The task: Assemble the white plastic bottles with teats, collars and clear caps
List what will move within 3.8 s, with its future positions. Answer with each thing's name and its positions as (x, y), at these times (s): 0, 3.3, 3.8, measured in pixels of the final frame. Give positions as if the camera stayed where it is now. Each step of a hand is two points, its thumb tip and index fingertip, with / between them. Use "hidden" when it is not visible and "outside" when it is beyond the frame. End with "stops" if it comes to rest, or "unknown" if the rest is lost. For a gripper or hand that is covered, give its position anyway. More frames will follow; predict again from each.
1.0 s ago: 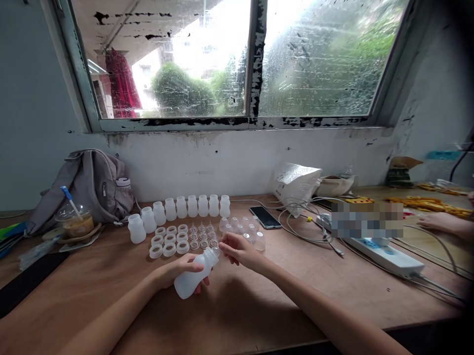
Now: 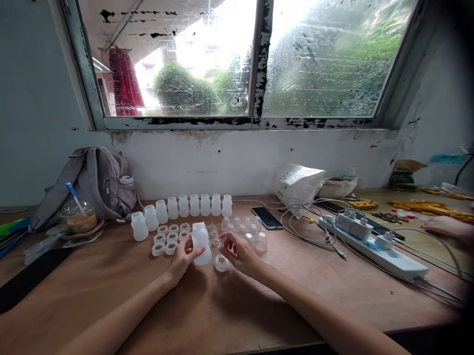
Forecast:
white plastic bottle: (201, 244) (239, 208) (239, 208)
white collar ring: (221, 263) hidden (192, 271)
right hand: (223, 250)/(220, 241) (216, 261)/(220, 272) (215, 257)/(212, 253)

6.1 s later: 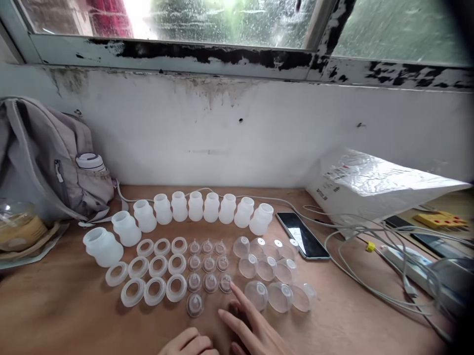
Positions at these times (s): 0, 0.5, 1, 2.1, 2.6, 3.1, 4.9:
white collar ring: (176, 288) (176, 286) (175, 286) (225, 334) (226, 339) (232, 341) (233, 324)
clear silicone teat: (225, 283) (225, 281) (224, 311) (228, 332) (228, 337) (237, 342) (236, 321)
right hand: (238, 341)/(222, 316) (233, 338)/(221, 295) outside/(223, 328) (249, 345)/outside (252, 349)/(241, 354) (243, 350)/(240, 344) (237, 335)/(223, 315)

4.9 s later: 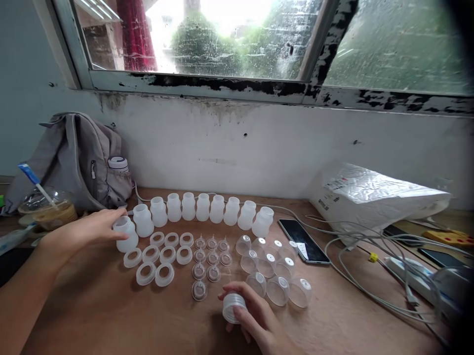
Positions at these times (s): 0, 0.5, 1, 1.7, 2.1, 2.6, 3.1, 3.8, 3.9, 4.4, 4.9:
white plastic bottle: (125, 234) (191, 304) (207, 305) (207, 334) (208, 340) (214, 340) outside outside outside (211, 342) (212, 345)
white collar ring: (233, 308) (231, 313) (246, 281) (234, 314) (238, 319) (240, 332) outside outside outside (238, 320) (241, 326)
clear silicone teat: (236, 304) (240, 312) (258, 280) (245, 308) (249, 312) (251, 323) outside outside outside (249, 311) (254, 315)
clear dome cap: (256, 285) (256, 285) (256, 285) (256, 285) (256, 285) (256, 285) (256, 285) (256, 285) (255, 285) (263, 273) (249, 313)
left hand: (130, 230)/(128, 219) (176, 316)/(195, 272) (202, 264)/(216, 259) (230, 338)/(231, 307) (234, 346)/(234, 312) outside/(236, 317) outside/(240, 354) outside outside/(234, 347) outside/(229, 325) outside/(229, 331)
right hand: (236, 303)/(224, 291) (243, 303)/(229, 292) (257, 284)/(251, 274) (251, 312)/(238, 305) (249, 308)/(256, 317) (252, 316)/(267, 340) outside/(243, 345) outside (255, 313)/(260, 316) (278, 282)/(269, 265) (270, 325)/(255, 298)

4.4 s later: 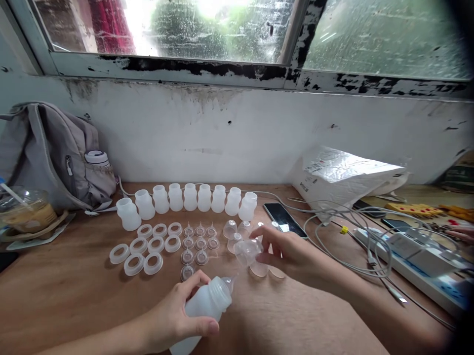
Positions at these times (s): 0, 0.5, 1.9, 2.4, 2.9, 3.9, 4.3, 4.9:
white plastic bottle: (197, 316) (198, 318) (200, 331) (179, 294) (92, 240) (89, 240) (86, 245) (86, 245)
white collar ring: (219, 293) (222, 297) (227, 319) (187, 284) (75, 232) (79, 227) (73, 231) (73, 231)
white collar ring: (153, 262) (153, 262) (153, 262) (153, 262) (153, 262) (153, 262) (151, 261) (170, 258)
clear silicone teat: (187, 272) (187, 272) (187, 272) (187, 272) (187, 272) (187, 272) (183, 281) (177, 294)
clear silicone teat: (228, 284) (233, 287) (240, 311) (195, 270) (66, 226) (74, 219) stops
clear dome cap: (247, 251) (233, 287) (239, 311) (195, 255) (75, 224) (80, 218) (72, 222) (72, 222)
left hand: (218, 329)/(213, 300) (219, 331)/(214, 304) outside/(214, 317) (196, 300)/(188, 273) (106, 227)/(100, 221) (102, 233)/(87, 223) (152, 273)/(148, 275) (159, 283)/(164, 277)
right hand: (257, 257)/(250, 244) (249, 294)/(237, 273) (254, 326)/(247, 303) (229, 290)/(223, 257) (218, 268)/(212, 261) (215, 272)/(210, 265) (192, 321)/(181, 295) (194, 335)/(179, 319)

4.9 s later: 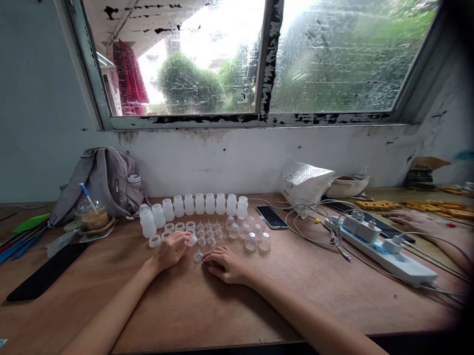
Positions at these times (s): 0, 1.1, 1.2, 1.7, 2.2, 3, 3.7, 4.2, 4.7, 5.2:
white plastic bottle: (159, 215) (159, 215) (159, 215) (159, 215) (159, 215) (159, 215) (158, 213) (169, 210) (208, 241) (211, 237)
white collar ring: (191, 240) (199, 255) (200, 255) (204, 251) (220, 243) (222, 243) (225, 238) (225, 238) (224, 229) (221, 231)
clear silicone teat: (199, 256) (199, 255) (200, 254) (206, 248) (223, 241) (226, 241) (228, 239) (230, 239) (229, 230) (226, 230)
left hand: (188, 246)/(190, 244) (202, 265)/(202, 251) (203, 265)/(202, 251) (203, 246)/(203, 250) (218, 235)/(221, 237) (221, 252)/(224, 241) (179, 214)/(168, 203) (175, 211)/(173, 209) (208, 237)/(210, 233) (214, 244)/(213, 228)
right hand: (211, 270)/(202, 263) (213, 260)/(207, 260) unknown

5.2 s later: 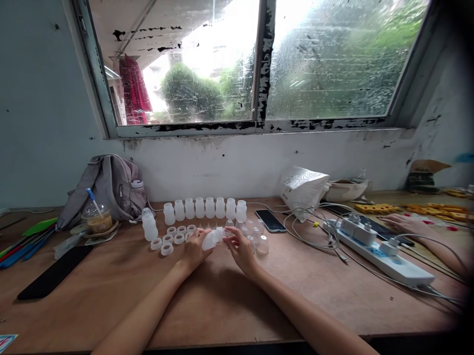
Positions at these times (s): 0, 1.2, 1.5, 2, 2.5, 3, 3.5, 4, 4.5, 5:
white plastic bottle: (210, 240) (210, 242) (211, 242) (215, 244) (214, 249) (211, 243) (206, 240) (213, 245) (214, 245) (218, 254)
white collar ring: (220, 234) (220, 241) (221, 241) (224, 241) (224, 248) (221, 237) (215, 228) (224, 234) (224, 235) (230, 246)
clear silicone teat: (224, 233) (225, 240) (226, 240) (229, 241) (228, 248) (226, 235) (218, 223) (228, 229) (228, 232) (236, 245)
clear dome cap: (250, 244) hidden hidden hidden hidden (247, 245) (237, 225) (230, 228) (230, 231) (237, 243)
left hand: (213, 246)/(212, 231) (208, 247)/(212, 234) (208, 248)/(212, 234) (211, 249)/(215, 234) (212, 252)/(217, 237) (216, 248)/(214, 231) (213, 240)/(209, 227) (220, 251)/(216, 236) (220, 251)/(216, 236) (223, 262)/(223, 243)
right hand: (225, 238)/(225, 230) (228, 236)/(232, 246) (227, 235)/(232, 246) (229, 234)/(232, 247) (221, 255)/(222, 243) (232, 231)/(229, 225) (233, 230)/(235, 221) (233, 229)/(230, 222) (231, 231)/(230, 226) (240, 221)/(233, 237)

